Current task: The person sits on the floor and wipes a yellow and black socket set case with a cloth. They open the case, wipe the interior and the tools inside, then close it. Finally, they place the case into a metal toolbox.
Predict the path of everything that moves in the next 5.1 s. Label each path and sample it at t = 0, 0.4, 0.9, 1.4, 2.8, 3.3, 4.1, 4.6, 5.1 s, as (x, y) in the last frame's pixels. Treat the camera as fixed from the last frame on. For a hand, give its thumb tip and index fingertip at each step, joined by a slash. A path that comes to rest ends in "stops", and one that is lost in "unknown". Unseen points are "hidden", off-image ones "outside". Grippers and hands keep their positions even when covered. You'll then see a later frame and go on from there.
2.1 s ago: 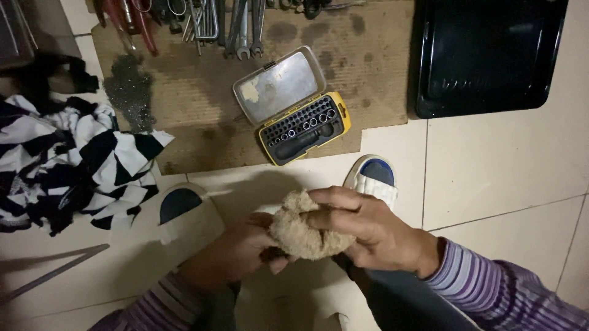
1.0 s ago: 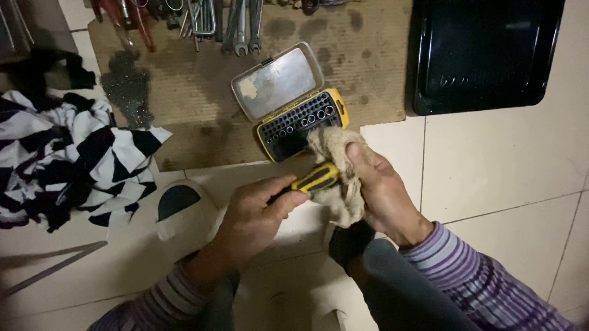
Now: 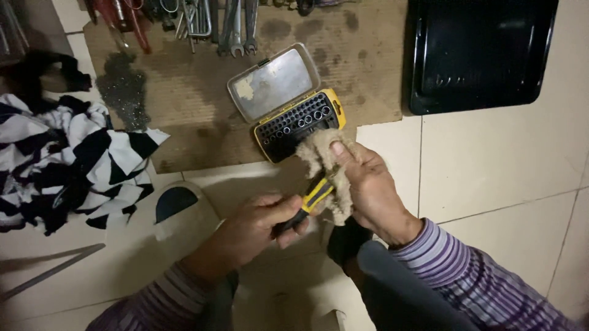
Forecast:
beige cleaning rag: (329, 165) (302, 168) (308, 156) (326, 149) (319, 138) (315, 148) (338, 155) (318, 155) (322, 156)
yellow and black screwdriver handle: (309, 202) (302, 202) (305, 191) (310, 182) (312, 187) (315, 193) (314, 167) (309, 195) (304, 203)
left hand: (305, 184)/(304, 225) (301, 190)/(310, 206) (299, 176)/(314, 196) (302, 170)/(315, 191) (303, 170)/(318, 189) (312, 179)/(325, 208) (303, 166)/(327, 168) (311, 176)/(320, 202) (307, 174)/(321, 198)
right hand: (329, 140)/(318, 155) (315, 173)/(305, 158) (325, 154)/(313, 119) (345, 119)/(327, 124) (335, 149)/(315, 120) (327, 129)/(300, 131) (341, 108)/(321, 134) (321, 127)/(304, 142) (318, 151)/(313, 153)

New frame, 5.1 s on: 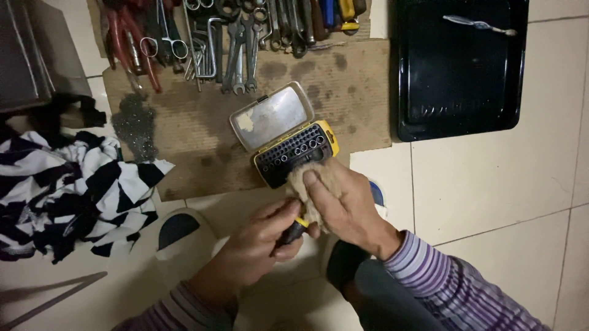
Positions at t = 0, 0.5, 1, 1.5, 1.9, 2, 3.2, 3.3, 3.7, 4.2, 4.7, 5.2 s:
beige cleaning rag: (311, 184) (306, 193) (311, 224) (300, 208) (307, 208) (307, 209) (309, 212) (309, 214) stops
yellow and black screwdriver handle: (297, 227) (286, 222) (288, 207) (290, 209) (284, 182) (294, 172) (300, 164) (300, 166) (301, 166) (291, 171) stops
yellow socket set case with clear lid: (283, 138) (283, 138) (283, 138) (283, 138) (283, 138) (283, 138) (283, 138) (283, 138) (283, 138) (285, 138) (298, 154) (297, 154)
left hand: (299, 200)/(313, 222) (292, 195)/(303, 204) (294, 205)/(285, 190) (305, 210)/(289, 195) (298, 186)/(288, 177) (306, 182)/(289, 163) (294, 178)/(292, 170) (296, 177)/(295, 174) (292, 180)/(290, 177) (257, 143)/(236, 128) (270, 171)/(262, 161) (282, 169)/(280, 152)
right hand: (308, 179)/(303, 181) (303, 197)/(304, 165) (306, 215)/(310, 201) (290, 227)/(300, 218) (295, 225)/(304, 213) (294, 224)/(305, 212) (308, 224)/(307, 210) (308, 222)/(308, 210) (304, 214)/(310, 204) (307, 188)/(307, 181) (329, 167)/(324, 174) (318, 182)/(318, 174)

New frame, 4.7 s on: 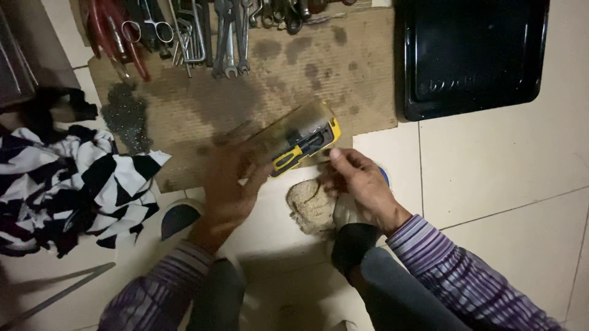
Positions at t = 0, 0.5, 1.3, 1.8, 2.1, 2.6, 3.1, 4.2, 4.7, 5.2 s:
beige cleaning rag: (310, 205) (310, 205) (283, 103) (284, 92) (313, 78) (319, 183) (309, 202) stops
yellow socket set case with clear lid: (296, 140) (296, 139) (271, 133) (269, 126) (281, 124) (287, 138) (301, 139) (280, 173) (278, 173) (295, 169)
left hand: (266, 159)/(257, 148) (279, 156)/(276, 138) (219, 109)/(227, 117) (217, 108)/(228, 114) (219, 113)/(226, 118) (243, 125)/(243, 132) (285, 175)/(274, 150) (286, 188)/(268, 155) (277, 187)/(266, 170) (290, 184)/(283, 172)
right hand: (329, 152)/(325, 159) (317, 169)/(317, 160) (293, 113)/(297, 88) (294, 96)/(303, 85) (325, 81)/(335, 72) (323, 191)/(326, 159) (309, 146)/(329, 119) (309, 180)/(273, 143) (300, 162)/(305, 135) (311, 152)/(311, 141)

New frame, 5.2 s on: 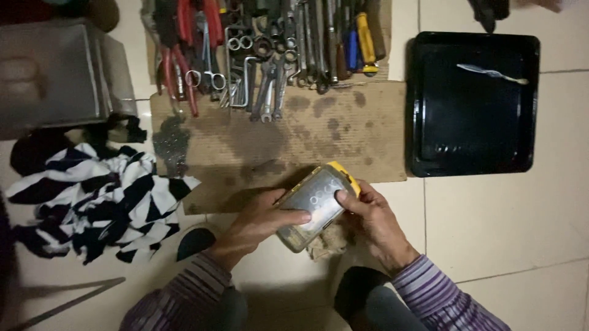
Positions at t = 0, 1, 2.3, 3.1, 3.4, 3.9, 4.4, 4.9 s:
beige cleaning rag: (329, 241) (329, 241) (329, 241) (325, 226) (328, 220) (344, 201) (325, 246) (308, 219)
yellow socket set case with clear lid: (315, 206) (310, 191) (310, 183) (309, 182) (309, 182) (304, 180) (294, 167) (294, 167)
left hand: (314, 218)/(305, 207) (303, 206)/(291, 186) (282, 190)/(284, 189) (286, 208)/(285, 212) (290, 214)/(289, 215) (269, 197)/(275, 198) (256, 184)/(262, 189) (298, 222)/(299, 217)
right hand: (334, 192)/(333, 182) (301, 203)/(304, 200) (314, 205)/(318, 190) (334, 239)/(337, 218) (350, 225)/(340, 212) (372, 198)/(362, 175) (338, 240)/(324, 233) (310, 222)/(305, 198)

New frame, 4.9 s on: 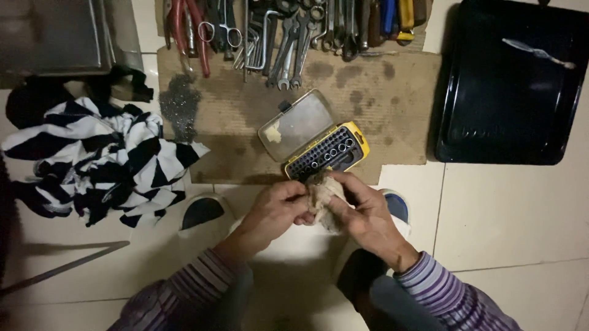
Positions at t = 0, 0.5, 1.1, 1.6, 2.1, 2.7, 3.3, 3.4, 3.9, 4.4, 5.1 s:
beige cleaning rag: (326, 198) (341, 188) (336, 193) (346, 184) (340, 186) (328, 208) (330, 212) (326, 211) (327, 217) (330, 208) (346, 201)
left hand: (312, 200)/(313, 195) (315, 198)/(313, 201) (310, 186)/(312, 193) (320, 190)/(319, 196) (319, 199)/(316, 203) (316, 203)/(314, 199) (318, 208)/(310, 196) (316, 208)/(313, 198) (308, 211)/(311, 206) (314, 197)/(314, 198) (306, 178)/(307, 187)
right hand: (327, 201)/(324, 175) (356, 173)/(359, 166) (341, 192)/(340, 172) (355, 166)/(356, 154) (344, 175)/(344, 163) (321, 203)/(321, 198) (320, 210)/(319, 206) (322, 219)/(322, 209) (327, 233)/(329, 218) (332, 217)/(324, 197) (362, 198)/(358, 185)

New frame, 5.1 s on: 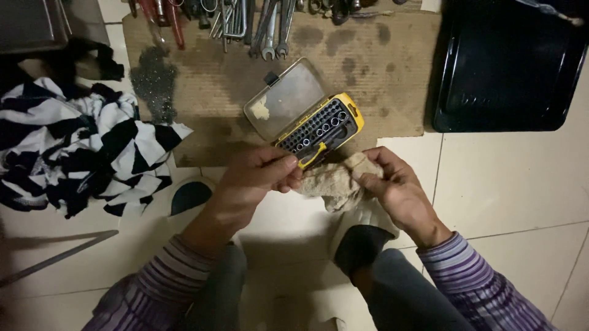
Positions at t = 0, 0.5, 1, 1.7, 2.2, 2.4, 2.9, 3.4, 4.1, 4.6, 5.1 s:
beige cleaning rag: (339, 180) (340, 184) (322, 191) stops
small metal extension bit: (306, 159) (312, 164) (335, 170) (337, 166) (330, 169) (331, 168) (331, 165) (330, 164) hidden hidden hidden
left hand: (295, 157)/(298, 167) (306, 166)/(311, 175) (320, 172)/(320, 169) (327, 178)/(325, 157) (333, 164)/(332, 156) (334, 162)/(334, 156) (331, 158)/(334, 154) (332, 159)/(335, 155) (301, 135)/(297, 128) (302, 141)/(294, 153) (260, 118)/(253, 132)
right hand: (356, 176)/(352, 161) (350, 193)/(340, 171) (349, 181)/(348, 166) (356, 174)/(354, 163) (335, 183)/(334, 179) (336, 183)/(333, 179) (330, 184)/(333, 178) (328, 187)/(331, 179) (340, 197)/(342, 188) (346, 196)/(346, 192) (331, 189)/(330, 175)

